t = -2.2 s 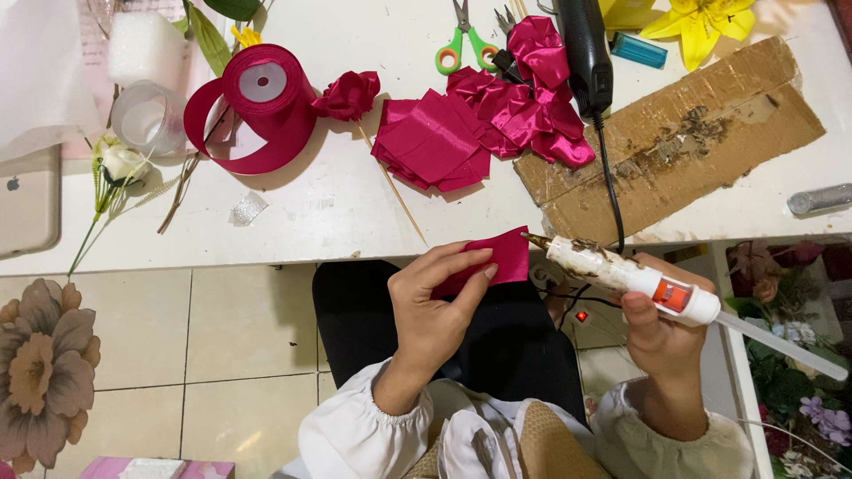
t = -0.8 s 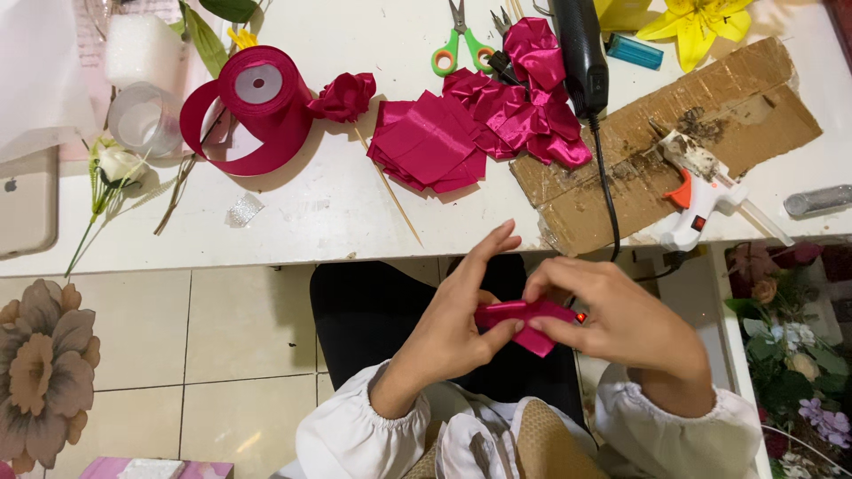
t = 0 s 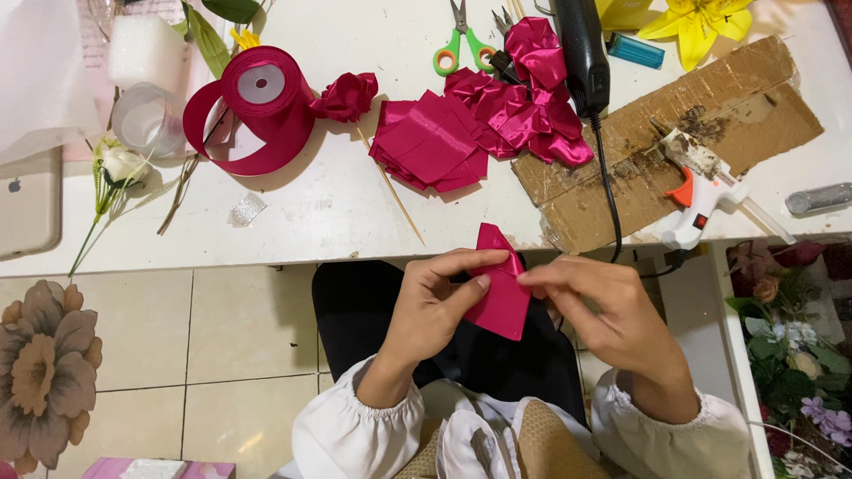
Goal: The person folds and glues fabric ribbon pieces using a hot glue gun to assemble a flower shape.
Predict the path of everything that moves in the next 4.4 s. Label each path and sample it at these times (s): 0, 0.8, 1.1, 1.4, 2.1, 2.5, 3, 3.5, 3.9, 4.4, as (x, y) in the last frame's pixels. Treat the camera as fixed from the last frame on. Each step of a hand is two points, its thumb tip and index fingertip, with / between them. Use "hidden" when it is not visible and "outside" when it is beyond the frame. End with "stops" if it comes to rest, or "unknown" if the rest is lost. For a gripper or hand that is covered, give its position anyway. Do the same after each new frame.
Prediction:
magenta satin ribbon piece: (499, 283) (505, 279) (504, 277) (505, 275) (503, 272) (501, 272) (499, 270) (502, 265) (498, 271) (509, 301)
left hand: (491, 280)/(508, 256) (505, 301)/(511, 262) (505, 297)/(509, 255) (496, 290)/(503, 245) (502, 300)/(501, 249) (503, 291)/(497, 250) (496, 284)/(470, 234) (515, 311)/(474, 217) (521, 296)/(509, 303) (516, 318)/(488, 325)
right hand: (549, 286)/(519, 288) (522, 306)/(522, 304) (519, 302)/(522, 300) (521, 292)/(525, 292) (521, 287)/(523, 289) (520, 293)/(526, 284) (521, 292)/(545, 263) (526, 289)/(550, 259) (525, 297)/(547, 267) (522, 298)/(546, 263)

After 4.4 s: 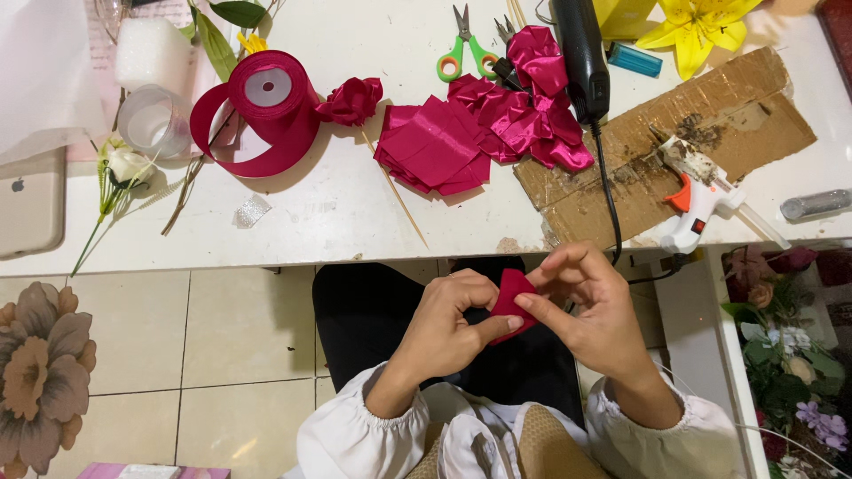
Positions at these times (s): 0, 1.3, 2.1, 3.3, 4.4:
white hot glue gun: (700, 190) (700, 190) (742, 181) (601, 308) (590, 298)
magenta satin ribbon piece: (513, 302) (454, 243) stops
left hand: (520, 319)/(492, 325) (459, 254)/(416, 236) (469, 263)/(469, 248) stops
right hand: (525, 299)/(549, 265) (676, 219)/(703, 220) (732, 209)/(736, 220) (579, 328)/(585, 322) (576, 305)/(590, 318)

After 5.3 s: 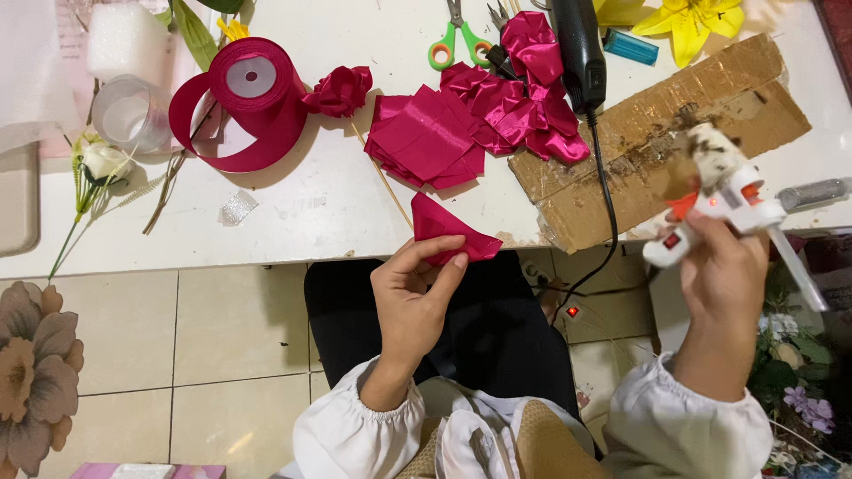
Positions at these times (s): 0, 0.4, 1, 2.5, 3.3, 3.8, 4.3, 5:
white hot glue gun: (723, 193) (685, 174) (682, 182) stops
magenta satin ribbon piece: (449, 230) (458, 233) (498, 256) (498, 265) (497, 260) (492, 257) (493, 259) (492, 277)
left hand: (464, 256)/(461, 238) (473, 256)/(466, 235) (511, 286)/(502, 249) (510, 286)/(447, 227) (509, 281)/(449, 232) (507, 280)/(442, 229) (518, 286)/(459, 229) (506, 297)/(467, 265)
right hand: (688, 215)/(712, 177) (686, 183)/(684, 196) (520, 291)/(527, 273) (520, 287)/(518, 287) (526, 276)/(524, 284) (533, 268)/(520, 270) (525, 267)/(523, 285) (510, 290)/(515, 306)

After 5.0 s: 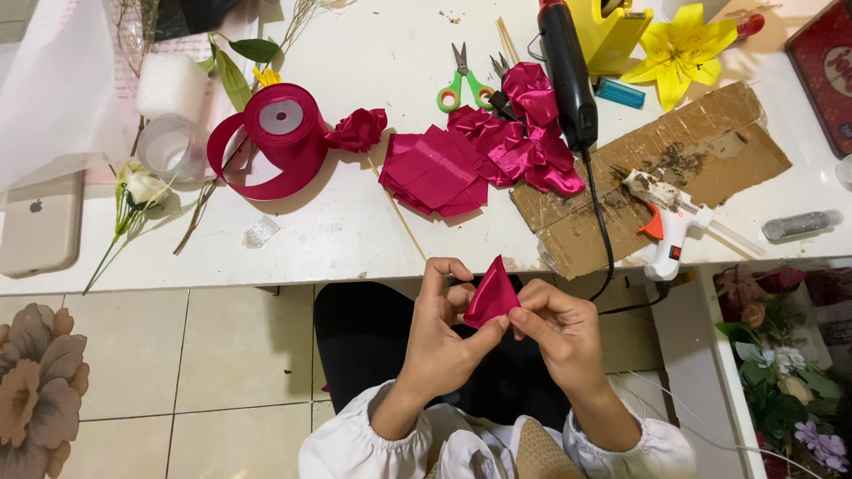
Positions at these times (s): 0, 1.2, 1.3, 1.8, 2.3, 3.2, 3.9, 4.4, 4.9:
magenta satin ribbon piece: (493, 297) (490, 290) (489, 290) (503, 310) (508, 300) (499, 302) (480, 312) (477, 320) (475, 299)
left hand: (506, 315)/(470, 285) (509, 319)/(481, 267) (507, 317)/(479, 268) (515, 343)/(504, 282) (502, 320)/(487, 273) (484, 293)/(464, 269) (497, 312)/(481, 289) (485, 312)/(503, 308) (483, 296)/(491, 293)
right hand: (510, 309)/(515, 325) (519, 295)/(507, 319) (521, 295)/(509, 313) (520, 310)/(534, 280) (529, 300)/(547, 276) (506, 314)/(531, 308) (500, 323)/(527, 312) (504, 318)/(531, 309) (528, 309)/(548, 301)

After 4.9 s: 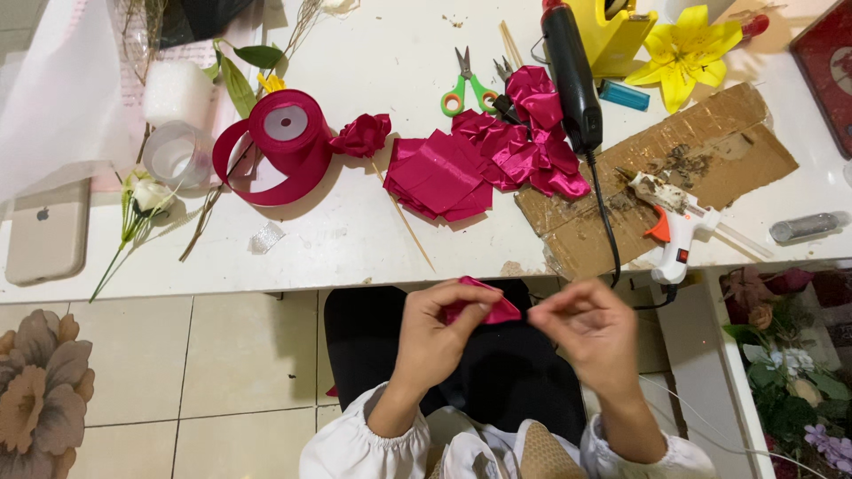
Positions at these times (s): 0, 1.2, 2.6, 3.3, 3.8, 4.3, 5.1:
white hot glue gun: (676, 216) (754, 282) (569, 331) (713, 246) (670, 199) stops
magenta satin ribbon piece: (483, 302) (453, 283) (457, 288) (453, 281) (466, 286) (496, 303) (499, 292)
left hand: (491, 299)/(500, 296) (467, 278)/(466, 275) (472, 282)/(468, 276) (465, 276)/(464, 268) (483, 287)/(428, 238) (509, 324)/(468, 235) (499, 314)/(459, 243)
right hand: (536, 312)/(556, 303) (687, 297)/(702, 270) (560, 344)/(576, 344) (679, 266)/(701, 236) (688, 212)/(712, 213) (517, 302)/(530, 281) (513, 320)/(501, 326)

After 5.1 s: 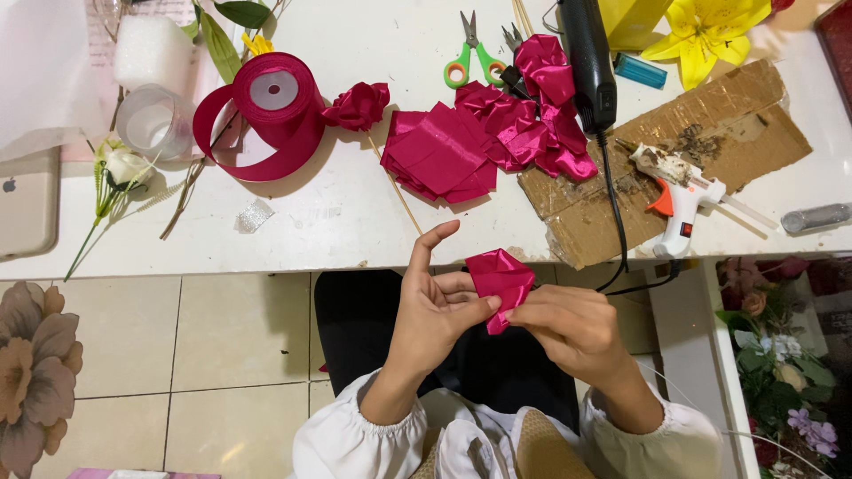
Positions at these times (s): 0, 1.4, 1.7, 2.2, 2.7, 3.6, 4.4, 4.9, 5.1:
magenta satin ribbon piece: (501, 282) (493, 269) (490, 270) (493, 271) (497, 277) (500, 271) (474, 281) (464, 277) (452, 265)
left hand: (500, 305)/(459, 229) (498, 297)/(458, 236) (497, 291)/(454, 238) (501, 302)/(451, 240) (495, 302)/(447, 237) (496, 301)/(463, 244) (480, 292)/(449, 270) (472, 283)/(428, 279) (463, 277)/(414, 277)
right hand: (515, 313)/(502, 319) (506, 290)/(513, 295) (502, 288)/(507, 293) (506, 284)/(539, 252) (496, 289)/(525, 251) (506, 290)/(542, 266) (505, 246)/(496, 183) (495, 246)/(509, 151) (477, 275)/(493, 186)

